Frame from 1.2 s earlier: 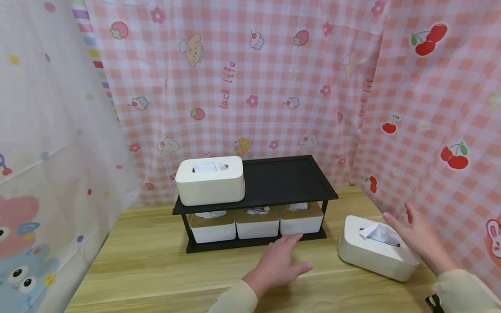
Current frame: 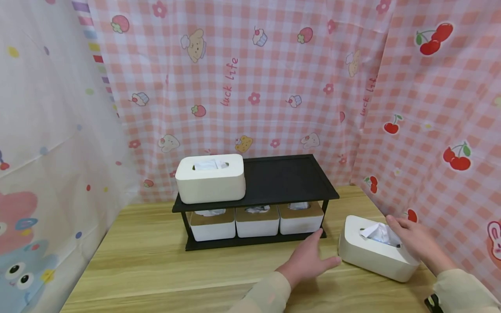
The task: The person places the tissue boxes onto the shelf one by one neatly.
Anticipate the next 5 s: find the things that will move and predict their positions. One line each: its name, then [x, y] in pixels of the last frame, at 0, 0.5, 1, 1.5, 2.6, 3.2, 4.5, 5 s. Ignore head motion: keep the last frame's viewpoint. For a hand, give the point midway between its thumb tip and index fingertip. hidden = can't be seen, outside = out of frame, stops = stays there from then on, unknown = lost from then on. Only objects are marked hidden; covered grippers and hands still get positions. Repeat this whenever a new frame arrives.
cream-white tissue box: [378, 247] [375, 249] [365, 252] [359, 256] [262, 273] [261, 273] [260, 265] [259, 264]
left hand: [327, 238] [330, 237] [334, 240] [331, 247] [238, 266] [231, 265] [231, 259] [228, 258]
right hand: [383, 215] [378, 218] [369, 221] [359, 224] [268, 233] [291, 256] [288, 250] [287, 250]

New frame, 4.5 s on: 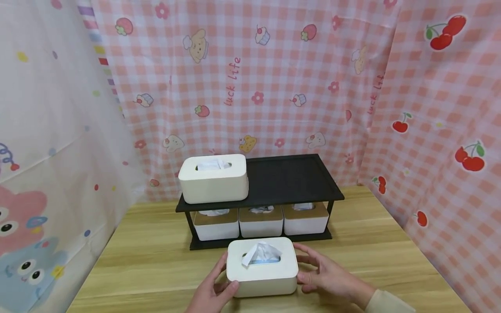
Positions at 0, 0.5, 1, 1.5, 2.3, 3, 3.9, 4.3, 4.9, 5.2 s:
right hand: [292, 251] [291, 251] [290, 247] [289, 246] [288, 247] [288, 247] [288, 247] [292, 247] [298, 244] [300, 243]

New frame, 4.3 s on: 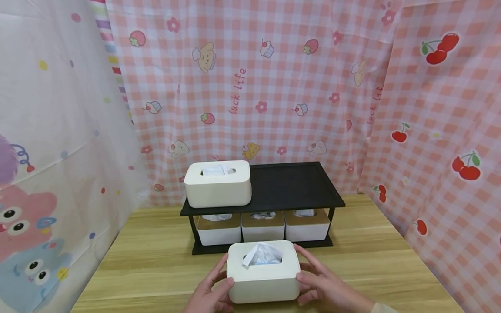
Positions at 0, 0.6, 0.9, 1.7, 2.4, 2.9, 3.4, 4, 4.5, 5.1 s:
cream-white tissue box: [264, 270] [270, 267] [272, 265] [282, 258] [295, 244] [304, 230] [308, 213] [305, 202] [300, 198] [299, 197]
left hand: [230, 260] [236, 256] [238, 254] [246, 248] [257, 233] [263, 220] [267, 205] [267, 193] [265, 187] [265, 184]
right hand: [294, 252] [300, 249] [302, 248] [314, 243] [329, 231] [339, 219] [343, 205] [339, 193] [330, 188] [328, 184]

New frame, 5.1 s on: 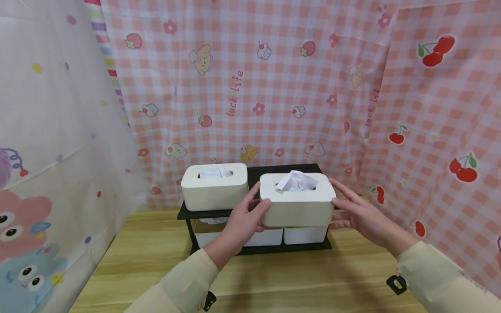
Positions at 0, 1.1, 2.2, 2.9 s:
cream-white tissue box: [297, 199] [296, 193] [294, 188] [292, 185]

